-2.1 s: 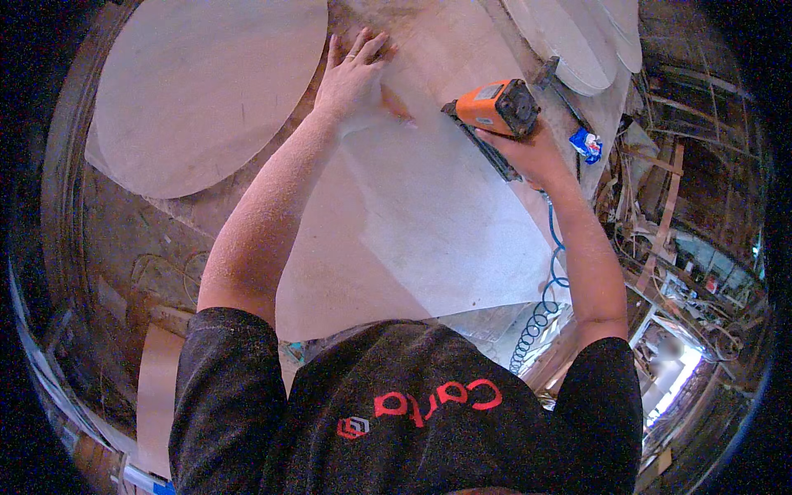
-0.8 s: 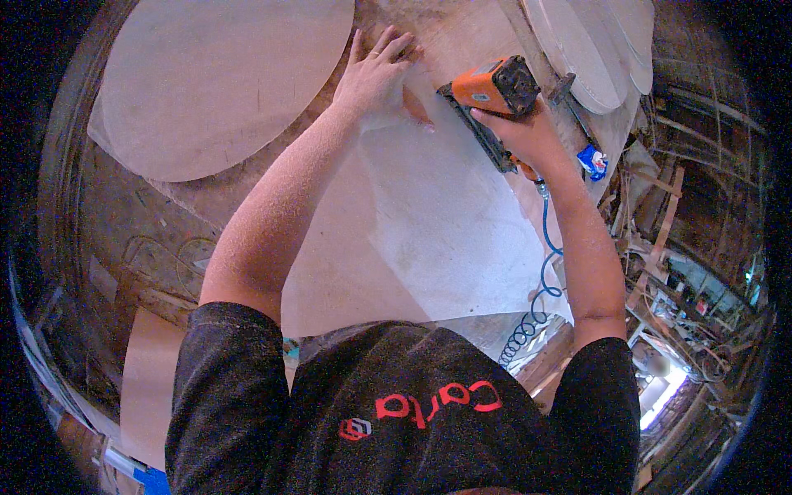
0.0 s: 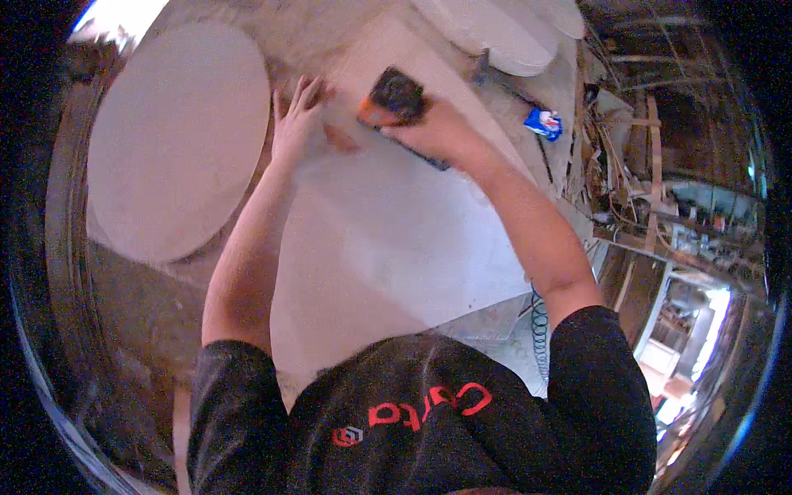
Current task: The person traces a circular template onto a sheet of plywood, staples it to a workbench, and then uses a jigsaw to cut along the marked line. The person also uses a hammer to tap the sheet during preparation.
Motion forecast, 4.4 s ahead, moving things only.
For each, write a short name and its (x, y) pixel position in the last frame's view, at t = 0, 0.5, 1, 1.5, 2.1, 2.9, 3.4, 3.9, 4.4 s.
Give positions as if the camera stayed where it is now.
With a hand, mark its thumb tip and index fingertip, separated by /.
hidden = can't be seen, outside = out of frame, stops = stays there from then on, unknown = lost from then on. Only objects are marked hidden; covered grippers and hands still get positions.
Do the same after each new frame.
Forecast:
orange pneumatic staple gun: (396, 109) (552, 115) (521, 24) (542, 37) (543, 53) stops
round plywood template: (179, 142) (179, 142) (179, 142) (179, 142) (179, 142) (186, 134) (183, 132) (194, 128) (189, 131)
left hand: (334, 133)/(329, 87) (353, 136)/(323, 77) (313, 134)/(289, 88) (332, 119)/(311, 74) (311, 127)/(280, 98) (146, 221)/(156, 226) (139, 221)/(143, 232) (144, 202)/(133, 209) (143, 225)/(136, 221)
right hand: (388, 132)/(402, 116) (545, 124)/(547, 116) (522, 12)/(530, 7) (541, 44)/(551, 32) (559, 479)/outside (393, 305)/(389, 289) (397, 302)/(395, 286) (409, 294)/(406, 278) (372, 233)/(367, 219)

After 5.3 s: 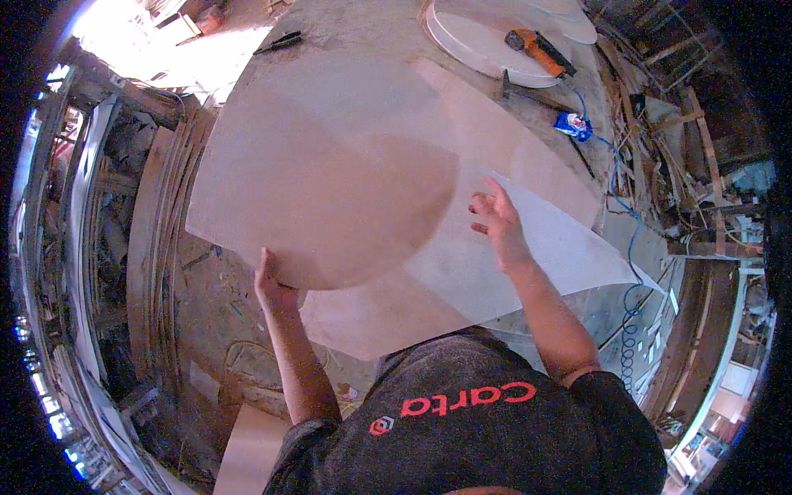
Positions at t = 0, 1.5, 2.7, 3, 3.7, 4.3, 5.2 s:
round plywood template: (332, 173) (467, 216) (466, 208) stops
left hand: (265, 252)/(277, 247) (378, 240)/(363, 238) (385, 232)/(361, 231) (380, 233)/(358, 234) (381, 237)/(358, 235) (387, 241)/(367, 236) (383, 238)/(365, 227)
right hand: (478, 200)/(484, 181) (545, 259)/(557, 254) (534, 255)/(553, 249) (533, 256)/(549, 247) (538, 259)/(550, 251) (550, 264)/(562, 255) (549, 268)/(561, 257)

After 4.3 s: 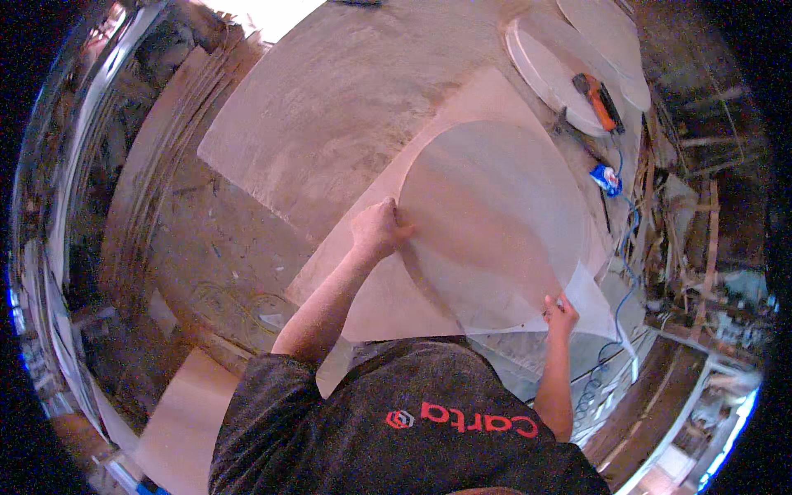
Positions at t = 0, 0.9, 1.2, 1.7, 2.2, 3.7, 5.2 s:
black pen: (606, 217) (606, 217) (606, 217) (585, 191) (611, 231) (494, 89) (578, 290)
left hand: (411, 229)/(392, 218) (411, 226)/(396, 209) (466, 220)/(454, 185) (477, 208)/(472, 166) (468, 212)/(465, 171) (502, 233)/(487, 187) (490, 218)/(483, 174)
right hand: (547, 297)/(558, 292) (544, 300)/(556, 293) (540, 294)/(556, 290) (579, 198)/(585, 195) (600, 239)/(600, 234) (481, 95)/(477, 95) (565, 280)/(567, 278)

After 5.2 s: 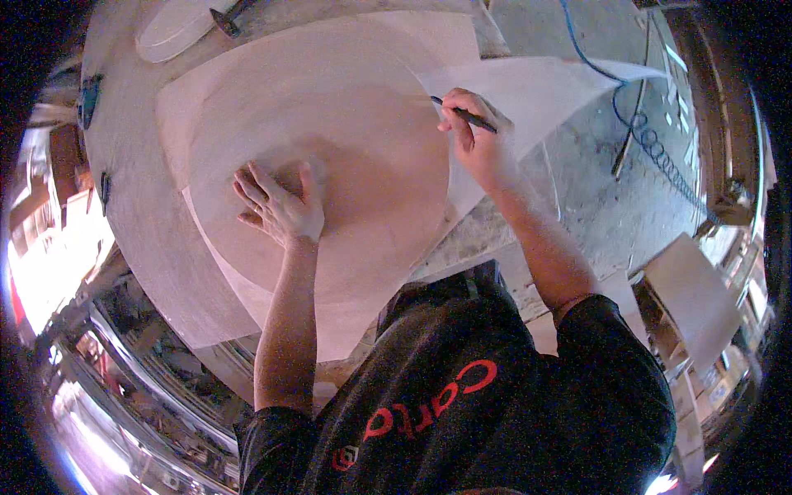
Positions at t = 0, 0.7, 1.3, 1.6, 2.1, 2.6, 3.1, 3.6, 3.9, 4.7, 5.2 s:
black pen: (465, 115) (443, 273) (405, 323) (341, 343) (357, 328) (435, 284) (254, 315) (305, 316) (246, 283) (169, 175) (184, 199)
left hand: (308, 167)/(249, 163) (309, 144)/(245, 144) (314, 139)/(252, 140) (315, 151)/(254, 149) (315, 150)/(252, 150) (311, 148)/(250, 148) (303, 134)/(267, 128) (315, 131)/(274, 125) (315, 125)/(291, 114) (332, 141)/(286, 134) (329, 145)/(276, 142)
right hand: (449, 110)/(449, 104) (437, 255)/(436, 252) (398, 304)/(399, 300) (347, 330)/(335, 325) (360, 320)/(349, 310) (428, 272)/(424, 269) (277, 300)/(272, 297) (314, 294)/(312, 296) (261, 268)/(259, 268) (185, 173)/(185, 164) (192, 186)/(189, 184)

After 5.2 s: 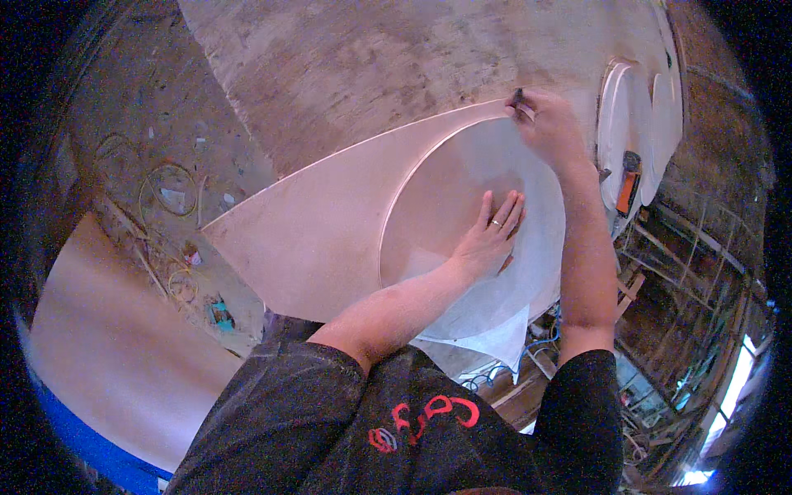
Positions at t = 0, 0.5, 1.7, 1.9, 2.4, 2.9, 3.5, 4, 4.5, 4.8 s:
round plywood template: (474, 228) (474, 228) (474, 228) (474, 228) (474, 228) (474, 228) (474, 228) (474, 228) (460, 207) (407, 216)
black pen: (516, 99) (424, 179) (551, 97) (567, 112) (591, 182) (565, 230) (525, 293) (512, 271) (515, 252) (468, 275)
left hand: (507, 255)/(519, 213) (521, 240)/(525, 213) (500, 256)/(513, 208) (500, 255)/(512, 206) (494, 247)/(510, 195) (472, 210)/(498, 163) (471, 197)/(497, 151) (413, 190)/(387, 140) (373, 207)/(320, 164) (298, 202)/(254, 161)
right hand: (516, 109)/(516, 101) (423, 183)/(413, 172) (535, 102)/(534, 98) (555, 115)/(553, 111) (588, 184)/(586, 182) (559, 226)/(558, 223) (529, 289)/(527, 287) (508, 270)/(516, 268) (498, 255)/(516, 251) (451, 281)/(474, 275)

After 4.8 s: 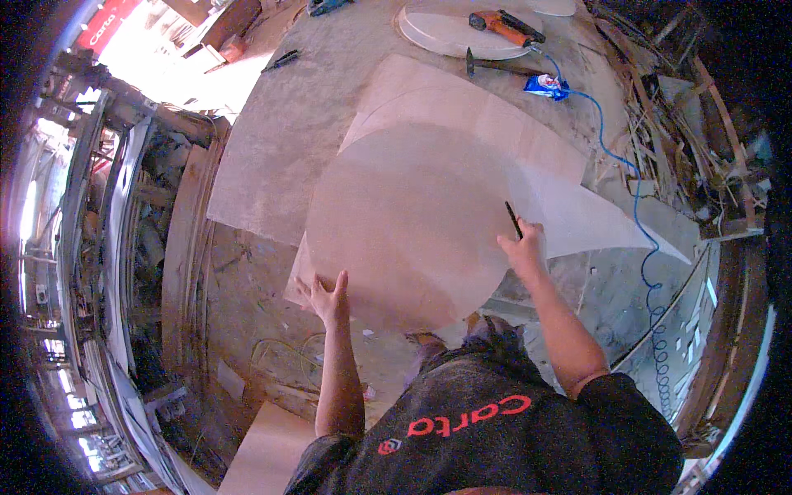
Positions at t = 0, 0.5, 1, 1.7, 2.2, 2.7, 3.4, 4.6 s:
round plywood template: (415, 226) (350, 273) (336, 283) (320, 318) (300, 311) (275, 236) (286, 116) (409, 1)
black pen: (515, 223) (447, 273) (416, 284) (393, 293) (385, 290) (373, 253) (334, 169) (367, 108)
left hand: (350, 270)/(320, 269) (288, 325)/(287, 317) (300, 356)/(308, 344) (312, 418)/(317, 403) (307, 402)/(313, 388) (250, 346)/(259, 328) (277, 346)/(280, 348) (253, 283)/(254, 285)
right hand: (505, 239)/(522, 218) (426, 288)/(434, 267) (394, 306)/(398, 290) (377, 332)/(390, 326) (369, 318)/(372, 309) (348, 259)/(356, 262) (310, 154)/(317, 162) (359, 123)/(370, 109)

